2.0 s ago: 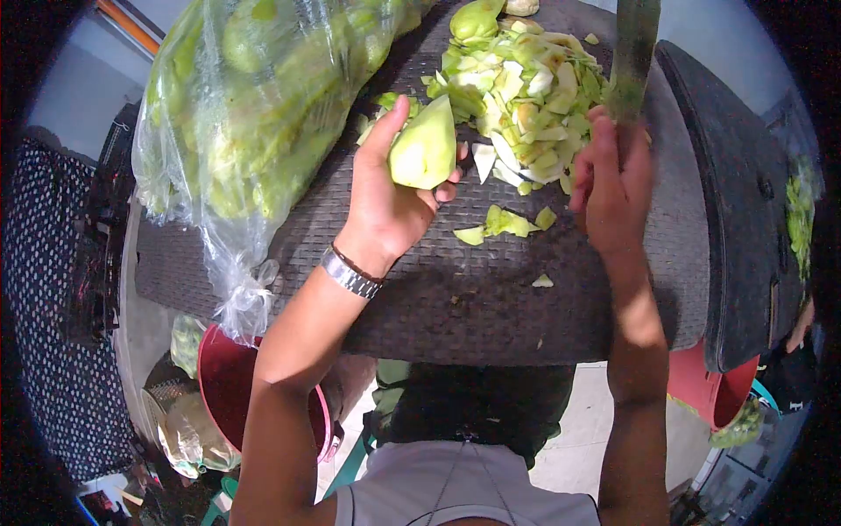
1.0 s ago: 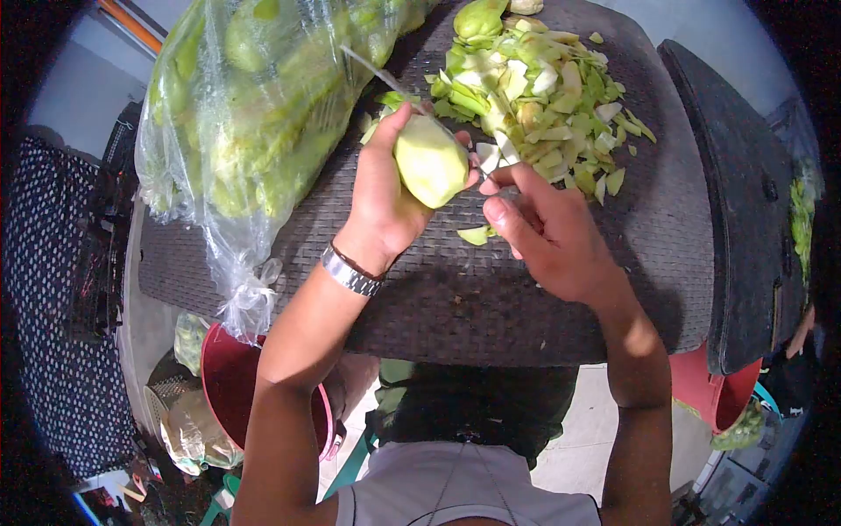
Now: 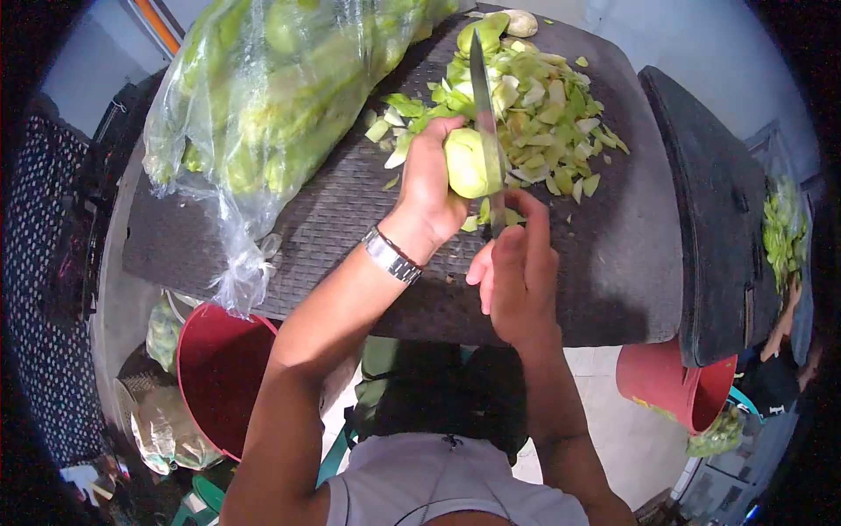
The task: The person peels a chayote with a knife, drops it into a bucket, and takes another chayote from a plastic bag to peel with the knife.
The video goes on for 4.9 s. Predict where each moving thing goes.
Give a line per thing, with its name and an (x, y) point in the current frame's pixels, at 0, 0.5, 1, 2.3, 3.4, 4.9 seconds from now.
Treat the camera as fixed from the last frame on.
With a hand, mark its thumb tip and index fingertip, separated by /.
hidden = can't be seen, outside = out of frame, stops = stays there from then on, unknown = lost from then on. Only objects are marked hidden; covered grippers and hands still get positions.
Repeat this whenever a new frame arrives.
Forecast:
large knife with red-brown handle: (491, 164) (485, 164) (486, 159) (552, 164) (516, 140) (507, 130)
peeled chayote: (473, 163) (470, 167) (473, 176) (529, 192) (516, 180) (527, 174)
left hand: (451, 117)/(479, 126) (451, 122)/(474, 127) (452, 128)/(477, 137) (554, 209)/(539, 209) (528, 169)/(523, 158) (468, 116)/(533, 143)
right hand: (518, 222)/(502, 196) (498, 218)/(503, 186) (515, 213)/(503, 181) (559, 214)/(556, 200) (511, 192)/(538, 200) (518, 188)/(525, 213)

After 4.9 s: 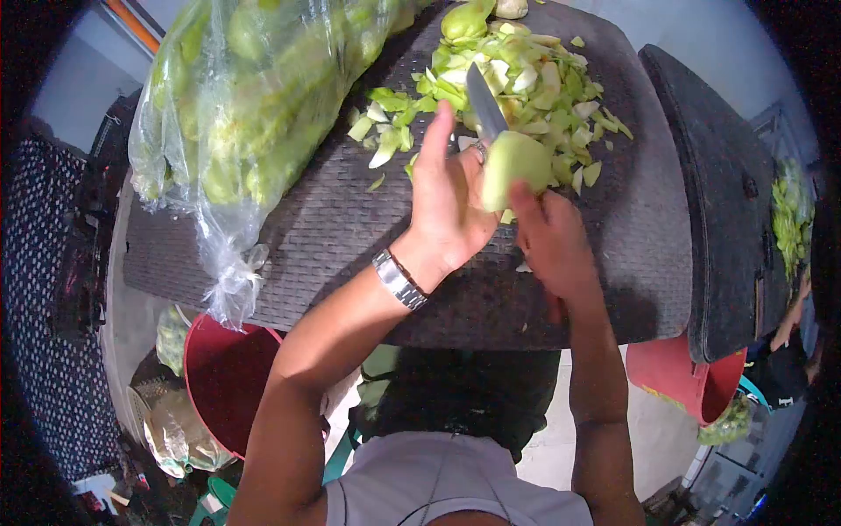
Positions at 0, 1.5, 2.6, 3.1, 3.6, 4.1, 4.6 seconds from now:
large knife with red-brown handle: (493, 121) (512, 136) (563, 129) (548, 128) (567, 135) (629, 97) (519, 107)
peeled chayote: (516, 168) (509, 176) (409, 114) (417, 108) (428, 116) (434, 124) (439, 114)
left hand: (447, 109)/(523, 134) (525, 215)/(527, 155) (389, 85)/(428, 92) (396, 86)/(439, 90) (416, 93)/(438, 102) (415, 96)/(439, 112) (445, 110)/(453, 113)
right hand: (506, 186)/(518, 210) (558, 168)/(534, 243) (570, 96)/(542, 154) (573, 91)/(526, 142) (585, 109)/(548, 132) (590, 110)/(591, 105) (546, 137)/(562, 125)

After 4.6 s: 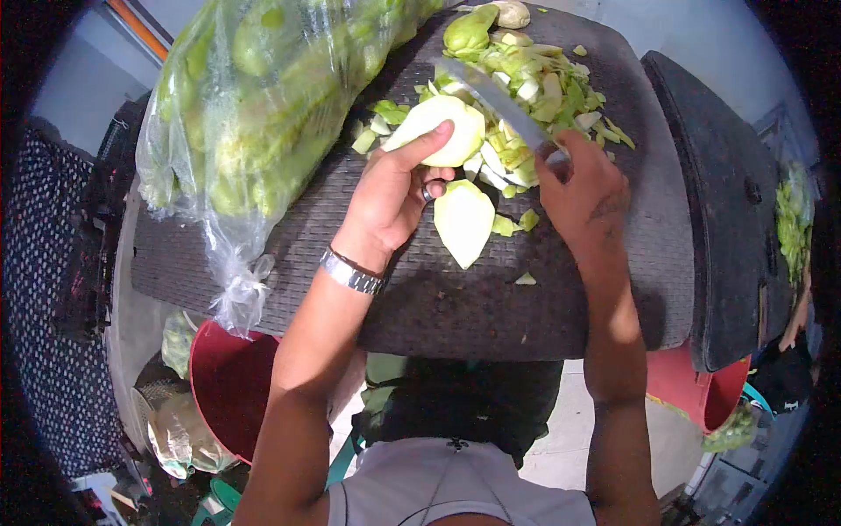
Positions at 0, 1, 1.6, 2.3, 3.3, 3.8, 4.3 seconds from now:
large knife with red-brown handle: (519, 121) (468, 152) (555, 133) (565, 148) (495, 263) stops
peeled chayote: (440, 130) (493, 138) (501, 176) (433, 150) (432, 159) (437, 163) (444, 168)
left hand: (445, 126)/(454, 128) (474, 183)/(481, 156) (511, 190)/(510, 161) (409, 114)/(455, 118) (410, 121)/(445, 130) (426, 121)/(469, 141) (433, 125)/(473, 145)
right hand: (546, 151)/(562, 138) (478, 201)/(519, 126) (564, 138)/(545, 140) (576, 128)/(543, 143) (506, 302)/(509, 229) stops

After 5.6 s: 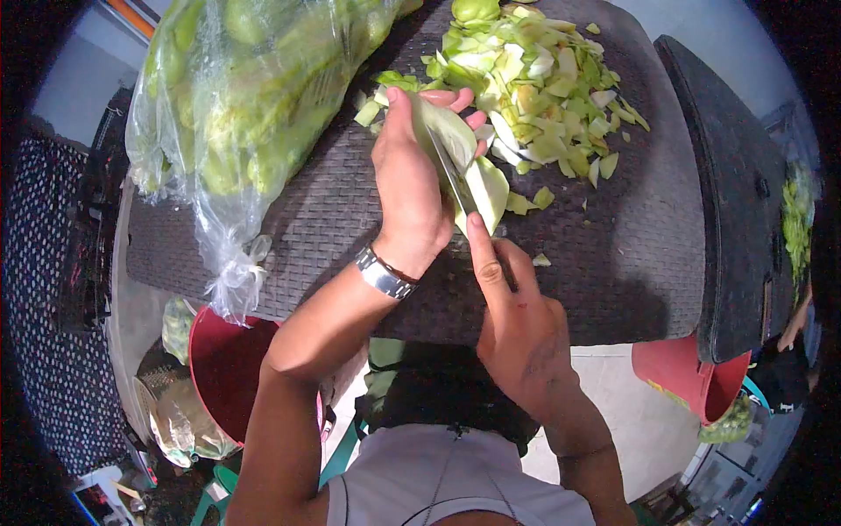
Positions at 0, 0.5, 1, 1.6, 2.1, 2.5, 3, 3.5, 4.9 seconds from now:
large knife with red-brown handle: (463, 204) (481, 228) (509, 226) (495, 209) (529, 239) (528, 242) (508, 250) (510, 250) (535, 216)
peeled chayote: (444, 134) (442, 132) (431, 131) (434, 132) (444, 139) (448, 141) (447, 141) (460, 150) (446, 140)
left hand: (387, 90)/(447, 98) (394, 80)/(449, 93) (395, 87)/(448, 96) (392, 83)/(446, 95) (417, 83)/(461, 102) (425, 83)/(462, 103) (431, 85)/(472, 111) (451, 95)/(490, 129) (416, 92)/(468, 105)
right hand: (499, 306)/(477, 220) (500, 284)/(494, 207) (531, 278)/(531, 200) (517, 287)/(512, 215) (543, 287)/(546, 224) (543, 289)/(544, 234) (532, 293)/(527, 230) (530, 287)/(520, 230) (559, 268)/(553, 213)

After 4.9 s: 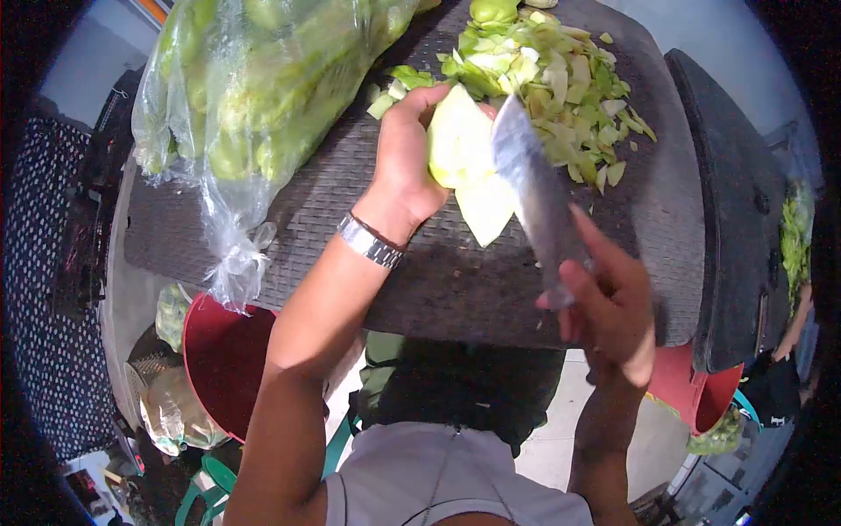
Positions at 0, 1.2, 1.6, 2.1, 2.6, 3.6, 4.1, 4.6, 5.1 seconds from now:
large knife with red-brown handle: (545, 217) (530, 258) (529, 256) (531, 254) (606, 169) (607, 188) (596, 202) (592, 211) (588, 211)
peeled chayote: (460, 137) (471, 150) (483, 160) (483, 164) (469, 144) (466, 141) (503, 170) (500, 167) (489, 153)
left hand: (433, 87)/(484, 104) (459, 94)/(502, 128) (483, 101)/(522, 143) (489, 102)/(524, 147) (450, 84)/(506, 113) (442, 82)/(494, 109) (519, 110)/(559, 130) (525, 116)/(550, 112) (478, 83)/(531, 109)
right hand: (567, 269)/(563, 216) (548, 312)/(552, 260) (548, 305)/(549, 252) (550, 307)/(546, 249) (625, 202)/(636, 165) (611, 225)/(622, 184) (594, 238)/(604, 200) (595, 253)/(603, 213) (591, 259)/(599, 215)

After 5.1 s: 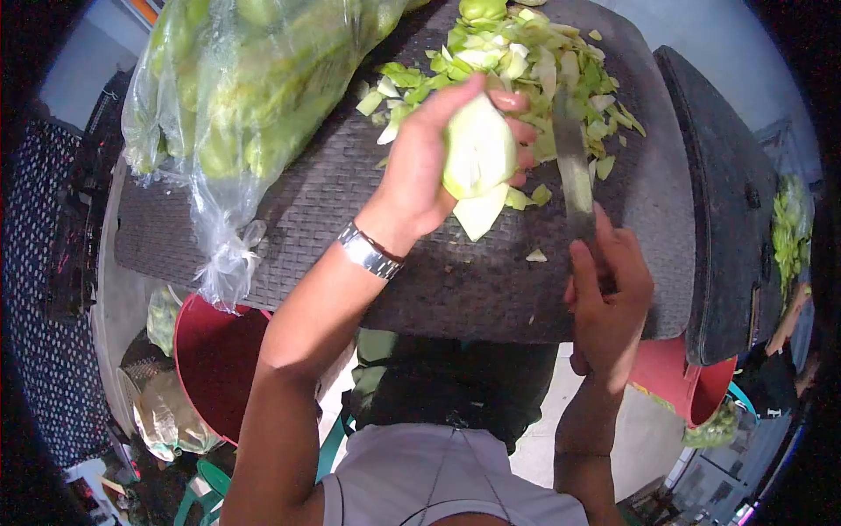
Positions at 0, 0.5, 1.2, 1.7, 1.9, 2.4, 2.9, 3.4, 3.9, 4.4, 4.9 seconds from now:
large knife with red-brown handle: (578, 204) (482, 240) (476, 233) (470, 209) (477, 209) (525, 227) (525, 237) (521, 237) (553, 229) (625, 173) (605, 128)
peeled chayote: (478, 146) (439, 125) (436, 122) (447, 127) (445, 127) (451, 131) (461, 139) (465, 148) (472, 153) (472, 139) (486, 145)
left hand: (468, 77)/(520, 102) (399, 74)/(455, 85) (389, 74)/(448, 85) (388, 79)/(460, 92) (386, 74)/(460, 90) (422, 73)/(475, 95) (452, 82)/(487, 106) (460, 80)/(505, 123) (435, 92)/(502, 119) (455, 85)/(502, 104) (499, 108)/(511, 115)
right hand: (582, 251)/(590, 207) (518, 315)/(503, 264) (513, 315)/(497, 256) (502, 291)/(491, 235) (501, 283)/(496, 232) (538, 279)/(545, 225) (538, 288)/(542, 241) (530, 287)/(535, 240) (560, 269)/(563, 232) (628, 203)/(635, 163) (611, 159)/(613, 125)

